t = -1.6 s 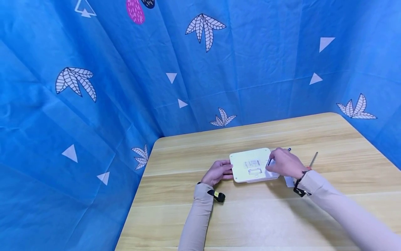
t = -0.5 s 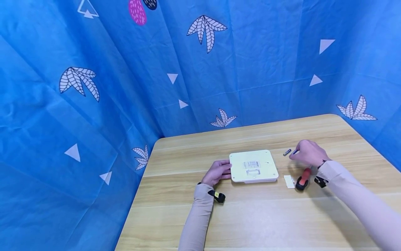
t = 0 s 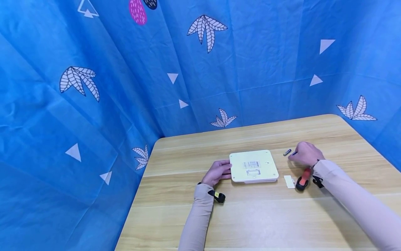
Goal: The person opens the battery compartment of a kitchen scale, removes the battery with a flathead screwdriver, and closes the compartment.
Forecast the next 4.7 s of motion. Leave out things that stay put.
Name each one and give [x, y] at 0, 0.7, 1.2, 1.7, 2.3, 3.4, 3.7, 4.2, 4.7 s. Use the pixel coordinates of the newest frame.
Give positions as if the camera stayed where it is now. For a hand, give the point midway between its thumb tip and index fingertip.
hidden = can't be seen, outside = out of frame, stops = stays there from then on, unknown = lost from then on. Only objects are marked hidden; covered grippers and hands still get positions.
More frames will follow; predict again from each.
right hand: [293, 160] [291, 159] [291, 160] [296, 155] [288, 164] [287, 183] [288, 183] [285, 181] [282, 178]

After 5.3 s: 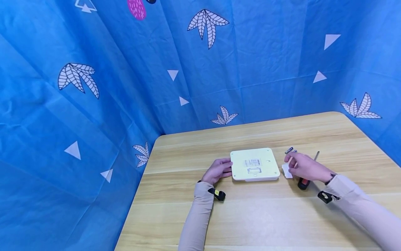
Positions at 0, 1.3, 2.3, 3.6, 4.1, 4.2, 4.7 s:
small white battery cover: [287, 171] [266, 158] [252, 169] stops
right hand: [285, 169] [266, 160] [254, 171] [255, 174] stops

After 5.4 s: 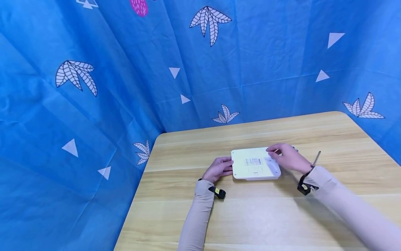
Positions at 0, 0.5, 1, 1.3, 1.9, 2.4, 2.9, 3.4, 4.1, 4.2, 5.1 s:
white digital kitchen scale: [256, 164] [256, 164] [255, 164] [255, 164] [253, 162] [251, 156] [250, 150] [249, 147] [251, 153] [252, 155] [252, 162]
small white battery cover: [255, 170] [255, 170] [255, 170] [255, 170] [252, 169] [251, 164] [250, 159] [250, 156] hidden hidden hidden
left hand: [232, 161] [232, 161] [232, 162] [231, 162] [229, 160] [228, 154] [226, 151] [227, 150] [227, 157] [226, 158] [227, 161]
right hand: [265, 153] [273, 152] [275, 160] [273, 161] [270, 160] [271, 153] [270, 148] [269, 148] [270, 154] [271, 155] [270, 163]

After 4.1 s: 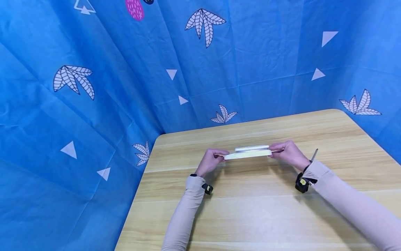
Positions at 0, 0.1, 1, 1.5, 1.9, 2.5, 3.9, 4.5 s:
white digital kitchen scale: [248, 153] [249, 154] [249, 162] [250, 163] [249, 164] [250, 164] [248, 165] [248, 168]
left hand: [224, 157] [224, 158] [225, 161] [227, 162] [227, 162] [223, 156] [226, 161] [230, 174]
right hand: [267, 153] [267, 155] [267, 162] [266, 163] [267, 165] [270, 166] [267, 164] [265, 154]

